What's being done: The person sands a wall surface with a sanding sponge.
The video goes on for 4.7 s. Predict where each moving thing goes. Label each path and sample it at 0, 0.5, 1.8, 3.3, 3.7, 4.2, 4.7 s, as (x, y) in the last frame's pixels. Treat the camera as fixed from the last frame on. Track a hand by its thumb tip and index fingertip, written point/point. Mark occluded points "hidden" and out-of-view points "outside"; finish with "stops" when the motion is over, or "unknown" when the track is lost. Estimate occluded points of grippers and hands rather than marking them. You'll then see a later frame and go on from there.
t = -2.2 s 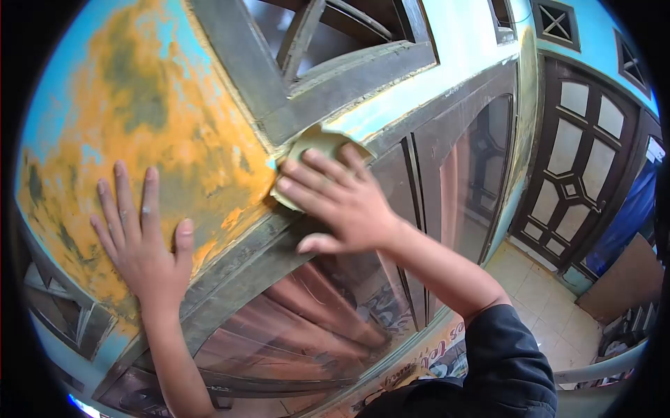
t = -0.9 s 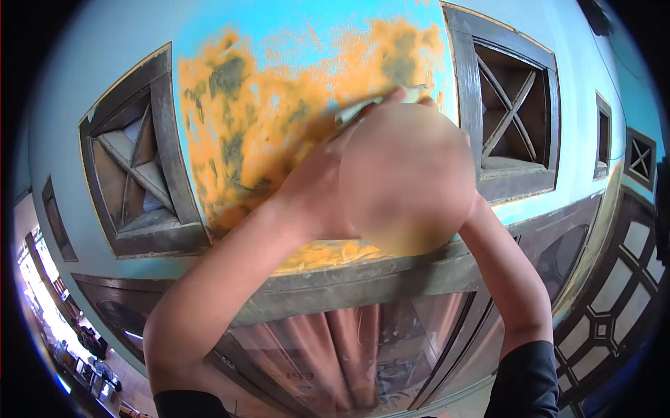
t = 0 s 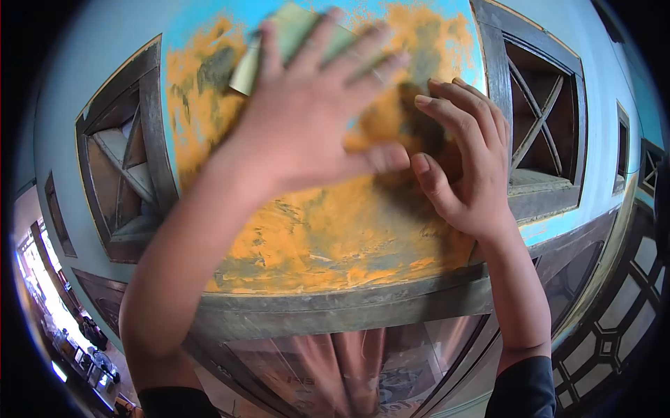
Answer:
pale green sanding sheet: (291, 52) (257, 26) (232, 20) (230, 81) (235, 118) (206, 290) (210, 282)
left hand: (393, 151)/(380, 31) (397, 71)/outside (310, 22)/outside (309, 92)/(325, 43) (296, 139)/(305, 83) (233, 303)/(226, 267) (239, 303)/(234, 263)
right hand: (421, 155)/(423, 103) (416, 152)/(419, 101) (406, 144)/(406, 87) (443, 167)/(459, 109) (434, 201)/(443, 147) (405, 281)/(429, 234) unknown

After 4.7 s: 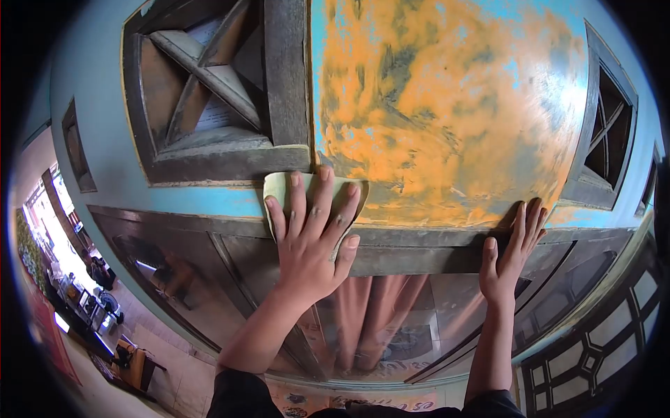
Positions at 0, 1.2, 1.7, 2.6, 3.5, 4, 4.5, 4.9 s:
pale green sanding sheet: (314, 209) (309, 195) (306, 174) (305, 182) (293, 152) (296, 170) (402, 132) (431, 195)
left hand: (352, 235)/(349, 189) (368, 224)/(325, 170) (370, 211)/(323, 153) (351, 211)/(328, 162) (336, 180)/(314, 131) (338, 194)/(317, 146) (446, 197)/(454, 136) (428, 241)/(425, 233)

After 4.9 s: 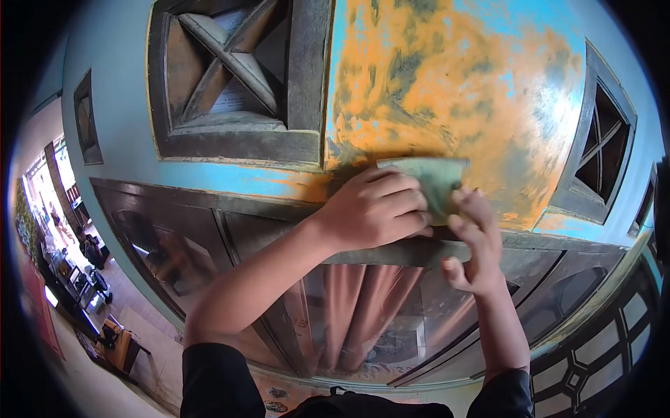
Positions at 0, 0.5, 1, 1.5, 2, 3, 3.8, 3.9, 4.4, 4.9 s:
pale green sanding sheet: (427, 186) (412, 169) (405, 160) (409, 138) (443, 122) (387, 151) (507, 202) (567, 215) (569, 221) (571, 221)
left hand: (422, 229)/(419, 221) (354, 201)/(358, 194) (340, 202)/(345, 167) (332, 214)/(342, 179) (328, 226)/(338, 192) (310, 227)/(298, 182) (406, 247)/(401, 191) (416, 242)/(412, 186) (471, 208)/(475, 156) (469, 208)/(474, 157)
right hand: (440, 258)/(447, 218) (390, 236)/(376, 187) (381, 224)/(358, 178) (359, 224)/(358, 154) (394, 199)/(402, 131) (338, 232)/(339, 166) (450, 250)/(478, 198) (524, 222)/(555, 193) (535, 235)/(564, 212) (547, 222)/(571, 198)

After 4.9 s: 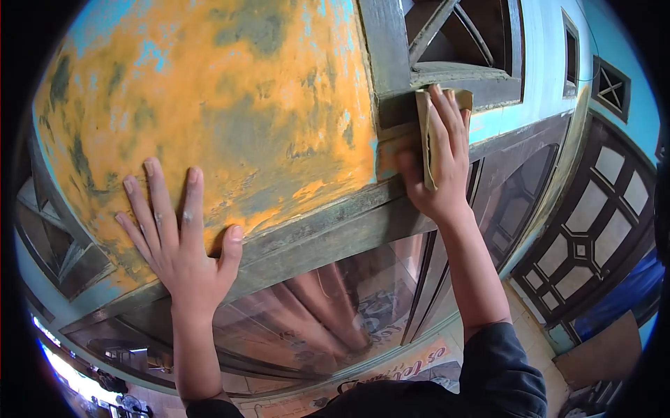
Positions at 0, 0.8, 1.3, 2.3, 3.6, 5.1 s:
pale green sanding sheet: (442, 131) (403, 162) (448, 141) (429, 158) (157, 170) (115, 135)
left hand: (231, 223)/(190, 167) (235, 222)/(190, 165) (235, 222)/(190, 165) (207, 235)/(171, 186) (110, 224)/(90, 178) (90, 222)/(75, 183)
right hand: (396, 154)/(423, 96) (380, 209)/(368, 159) (419, 184)/(403, 135) (400, 204)/(395, 151) (162, 238)/(138, 179) (124, 213)/(102, 128)

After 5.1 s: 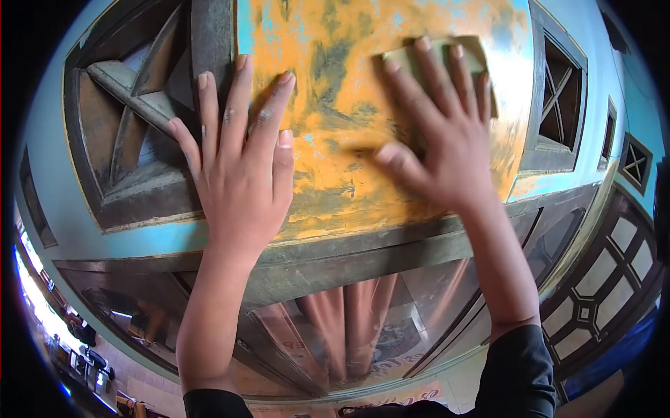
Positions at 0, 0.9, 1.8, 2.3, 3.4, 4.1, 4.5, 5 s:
pale green sanding sheet: (438, 86) (389, 171) (496, 162) (431, 191) (379, 175) (434, 144) (494, 140) (482, 122)
left hand: (277, 135)/(286, 80) (284, 138)/(290, 85) (288, 138)/(297, 85) (291, 138)/(302, 84) (275, 136)/(290, 86) (312, 156)/(320, 101) (349, 204)/(367, 142) (378, 211)/(389, 148)
right hand: (373, 148)/(389, 62) (356, 239)/(344, 172) (442, 194)/(467, 141) (382, 254)/(392, 193) (334, 253)/(328, 183) (380, 214)/(382, 149) (449, 173)/(461, 118) (473, 174)/(474, 142)

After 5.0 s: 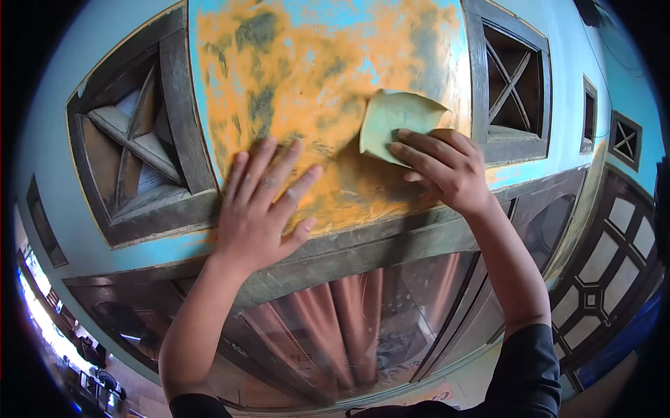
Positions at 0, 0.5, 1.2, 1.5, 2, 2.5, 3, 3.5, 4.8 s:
pale green sanding sheet: (401, 127) (368, 165) (323, 23) outside outside outside outside outside (307, 147)
left hand: (312, 216)/(313, 165) (386, 261)/(413, 228) (359, 69)/(372, 32) (317, 8)/outside (327, 21)/outside outside outside (422, 1)/outside (338, 179)/(355, 136)
right hand: (400, 175)/(393, 147) (403, 193)/(386, 180) (439, 160)/(442, 118) (429, 160)/(430, 118) (440, 152)/(444, 107) (435, 152)/(437, 106) (432, 153)/(447, 97) (400, 146)/(409, 101) (408, 169)/(414, 128)

